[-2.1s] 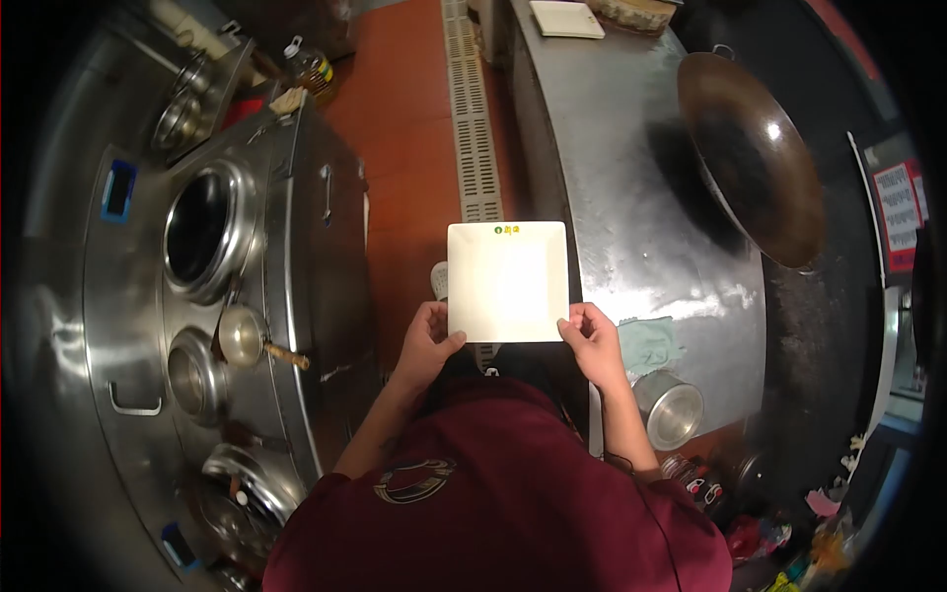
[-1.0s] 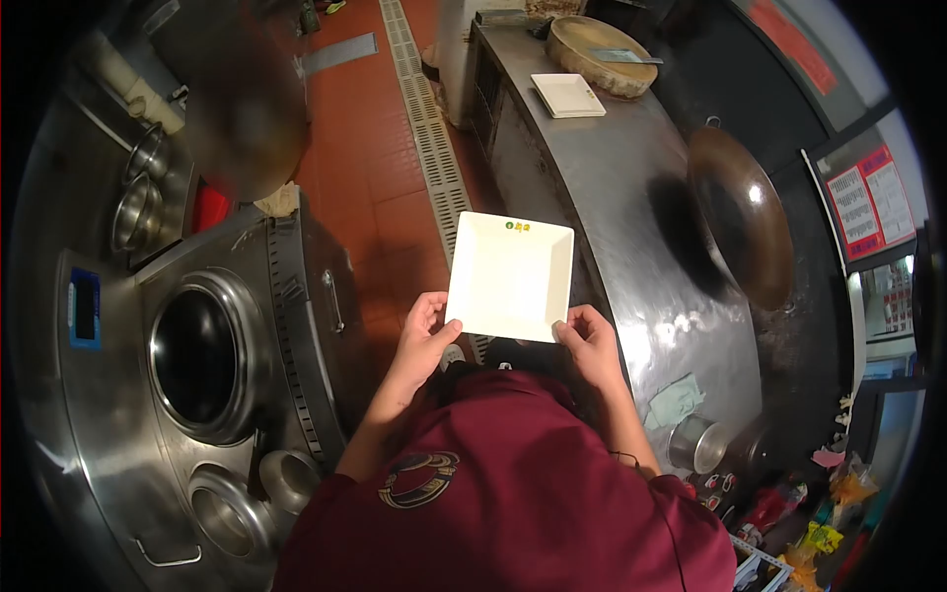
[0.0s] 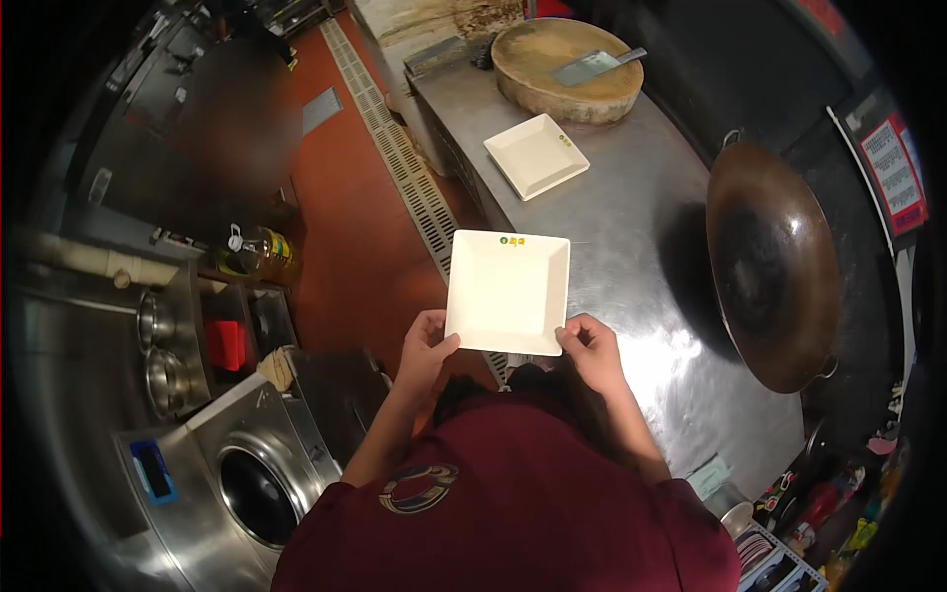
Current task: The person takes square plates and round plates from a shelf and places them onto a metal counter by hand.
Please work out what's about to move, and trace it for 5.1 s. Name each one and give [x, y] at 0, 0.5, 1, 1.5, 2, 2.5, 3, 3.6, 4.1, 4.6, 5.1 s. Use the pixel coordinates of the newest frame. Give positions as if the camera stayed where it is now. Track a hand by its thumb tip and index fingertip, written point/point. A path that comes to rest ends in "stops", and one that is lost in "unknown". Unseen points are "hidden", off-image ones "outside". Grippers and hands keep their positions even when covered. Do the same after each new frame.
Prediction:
square cream plate with logo: [507, 292] [548, 253] [538, 199] [516, 166] [518, 163] [528, 162] [541, 156] stops
left hand: [458, 335]/[454, 318] [497, 269]/[501, 254] [487, 182]/[494, 175] [468, 139]/[478, 137] [469, 137]/[481, 135] [470, 146]/[478, 138] [478, 141]/[485, 136] [505, 168]/[510, 168] stops
right hand: [561, 330]/[564, 338] [594, 287]/[594, 295] [555, 228]/[556, 232] [518, 193]/[523, 198] [503, 188]/[514, 192] [499, 191]/[525, 197] [497, 192]/[515, 202] [505, 229]/[517, 242] [505, 227]/[515, 239] [512, 218]/[525, 229] [520, 229]/[532, 239]

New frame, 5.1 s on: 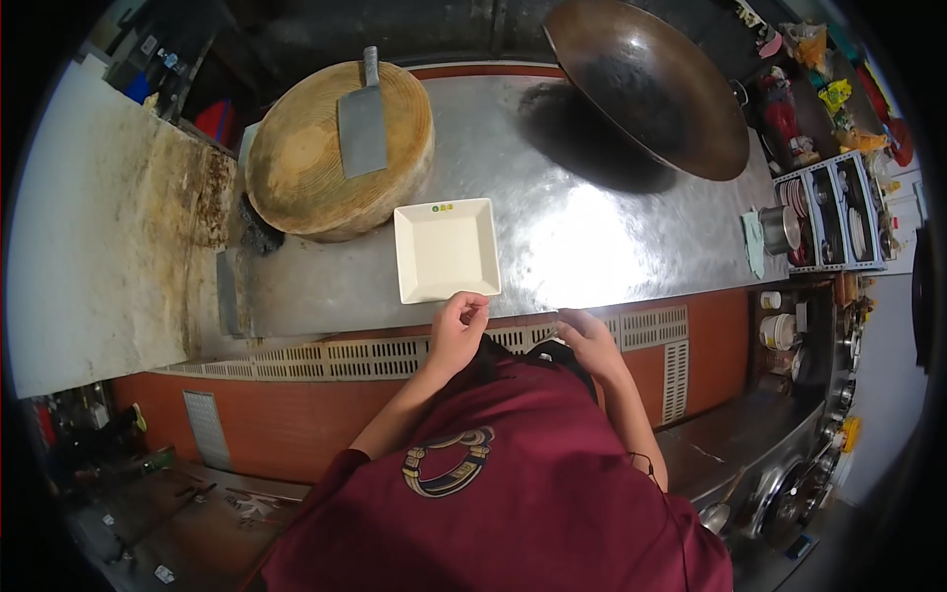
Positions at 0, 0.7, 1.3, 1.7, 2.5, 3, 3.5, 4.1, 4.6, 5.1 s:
left hand: [485, 309]/[485, 305] [528, 314]/[528, 308] [617, 362]/[617, 356] [698, 399]/[696, 392] [736, 426]/[736, 420] [759, 408]/[758, 404] [787, 364]/[786, 363] [803, 349]/[802, 348] [825, 347]/[823, 345] [827, 334]/[826, 332]
right hand: [560, 325]/[561, 312] [609, 351]/[607, 340] [677, 391]/[673, 380] [712, 431]/[707, 423] [727, 463]/[724, 455] [743, 451]/[737, 446] [785, 407]/[780, 404] [802, 387]/[796, 384] [823, 373]/[818, 370] [826, 355]/[821, 353]

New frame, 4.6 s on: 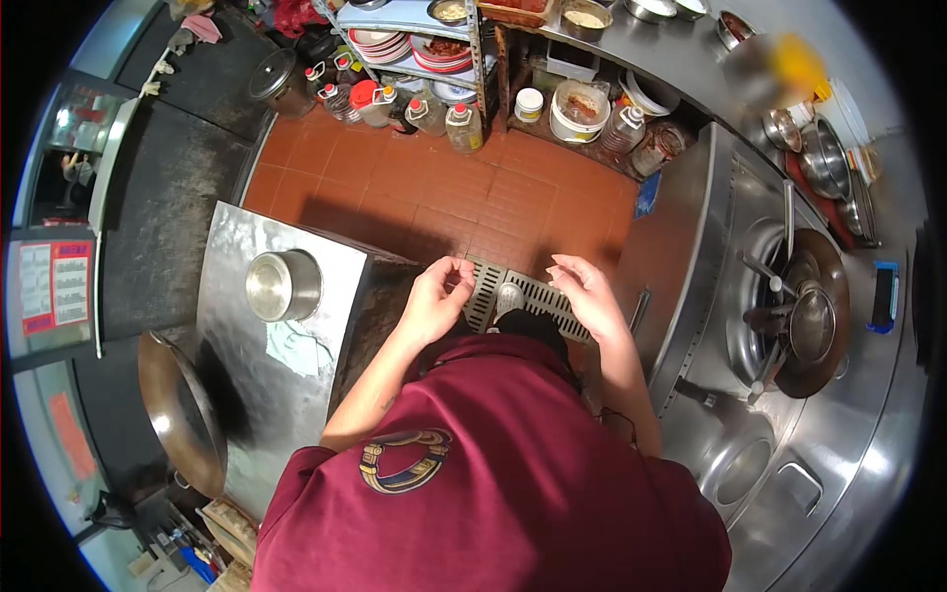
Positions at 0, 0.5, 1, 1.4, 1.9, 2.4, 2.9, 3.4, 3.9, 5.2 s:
square cream plate with logo: hidden hidden outside outside outside outside outside outside outside [264, 138]
left hand: [470, 282]/[470, 275] [461, 236]/[462, 229] [422, 122]/[422, 118] [366, 94]/[367, 92] [341, 77]/[341, 76] outside outside outside outside [286, 174]/[279, 177]
right hand: [554, 271]/[553, 260] [538, 218]/[536, 212] [484, 112]/[487, 110] [418, 82]/[421, 81] [387, 47]/[388, 47] outside outside outside outside [292, 87]/[299, 87]

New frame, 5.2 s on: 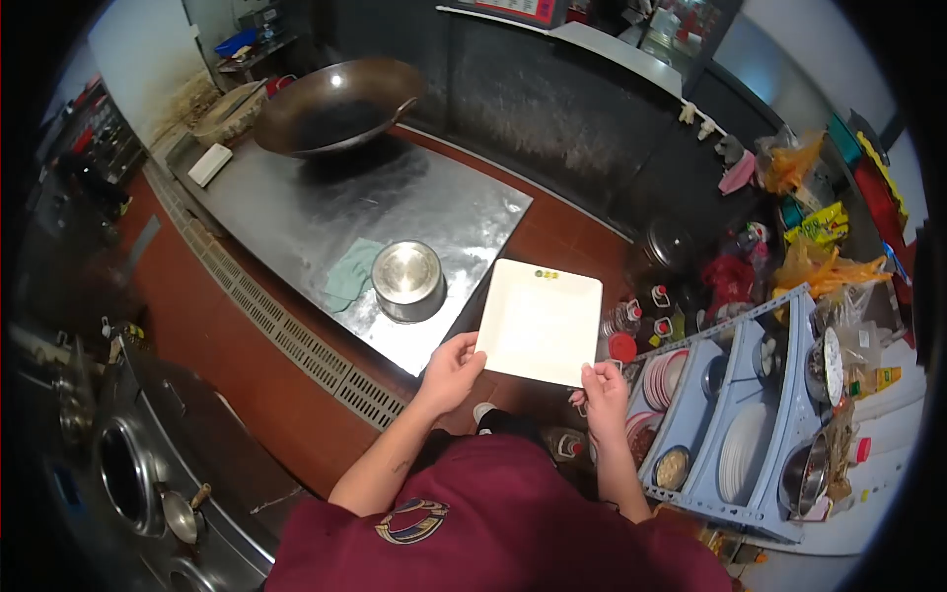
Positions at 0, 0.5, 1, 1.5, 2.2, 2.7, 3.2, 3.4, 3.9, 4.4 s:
square cream plate with logo: [540, 323] [429, 331] [389, 436] [378, 437] [322, 483] [293, 491] [237, 437] [220, 394] [218, 349] [211, 318]
left hand: [484, 354]/[488, 338] [412, 397]/[402, 380] [419, 492]/[404, 485] [401, 493]/[387, 486] [339, 531]/[328, 522] [313, 538]/[303, 527] [256, 488]/[249, 480] [232, 447]/[227, 439] [219, 396]/[215, 391] [206, 363]/[205, 356]
right hand: [587, 366]/[584, 373] [497, 332]/[501, 338] [440, 400]/[448, 400] [435, 406]/[444, 406] [381, 469]/[389, 473] [335, 475]/[346, 482] [263, 414]/[274, 418] [247, 370]/[258, 375] [250, 327]/[259, 331] [241, 303]/[248, 309]

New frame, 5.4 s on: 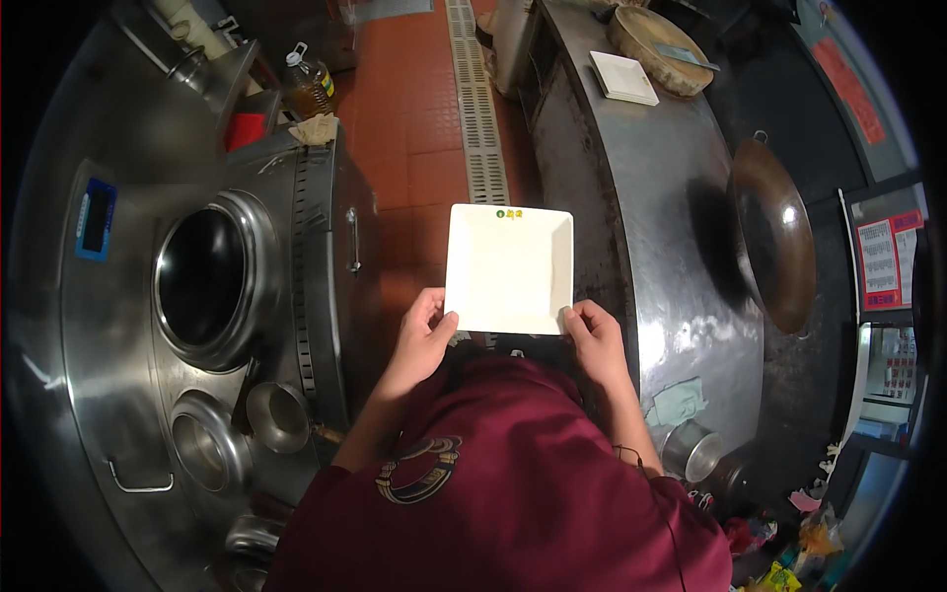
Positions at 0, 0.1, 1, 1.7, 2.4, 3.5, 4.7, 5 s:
square cream plate with logo: [509, 269] [509, 265] [496, 146] [509, 109] [517, 74] [590, 61] [608, 78] [608, 82]
left hand: [455, 313]/[457, 299] [455, 308]/[456, 294] [461, 163]/[460, 155] [474, 104]/[476, 101] [469, 49]/[476, 47] [563, 30]/[568, 32] [586, 42]/[591, 46] [588, 44]/[592, 49]
right hand: [569, 311]/[566, 324] [569, 305]/[566, 319] [559, 153]/[562, 166] [560, 112]/[560, 122] [540, 79]/[536, 88] [611, 71]/[606, 77] [612, 79]/[604, 82] [608, 81]/[604, 88]

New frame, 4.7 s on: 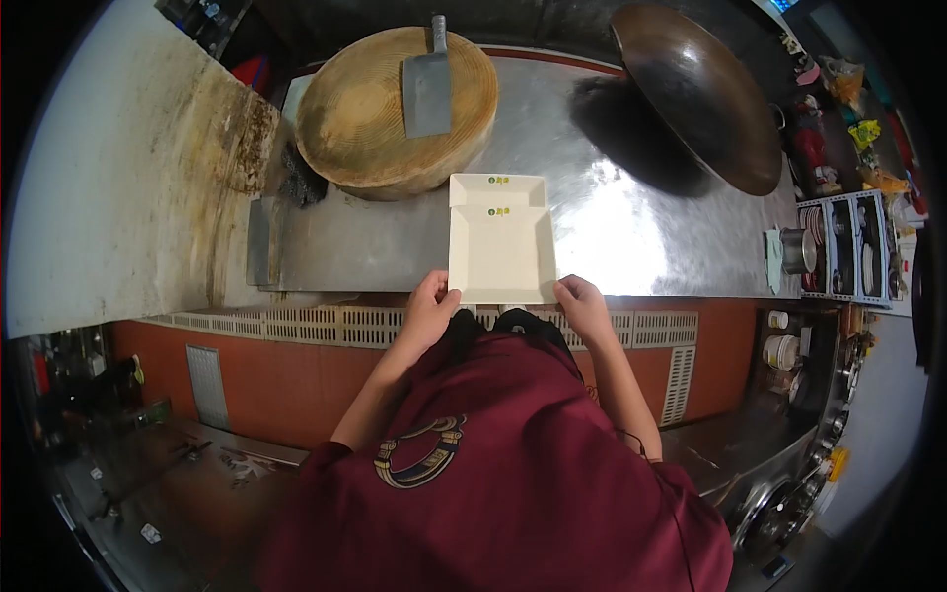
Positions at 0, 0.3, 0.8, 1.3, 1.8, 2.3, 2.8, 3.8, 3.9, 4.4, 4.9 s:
square cream plate with logo: [502, 255] [501, 251] [500, 239] [499, 234] [498, 221] stops
left hand: [455, 291]/[457, 281] [456, 288]/[457, 276] [461, 288]/[451, 266] [464, 286]/[450, 262] [463, 289]/[448, 262] [463, 296]/[453, 266] [479, 294]/[479, 279] [622, 405]/[624, 394] [629, 414]/[630, 402] [661, 446]/[663, 437] [682, 442]/[684, 435]
right hand: [557, 286]/[553, 293] [553, 287]/[548, 286] [545, 283]/[549, 270] [544, 287]/[551, 270] [539, 292]/[549, 274] [536, 303]/[546, 286] [556, 338]/[560, 327] [630, 441]/[627, 433] [638, 450]/[634, 441] [655, 477]/[651, 468] [674, 481]/[671, 472]

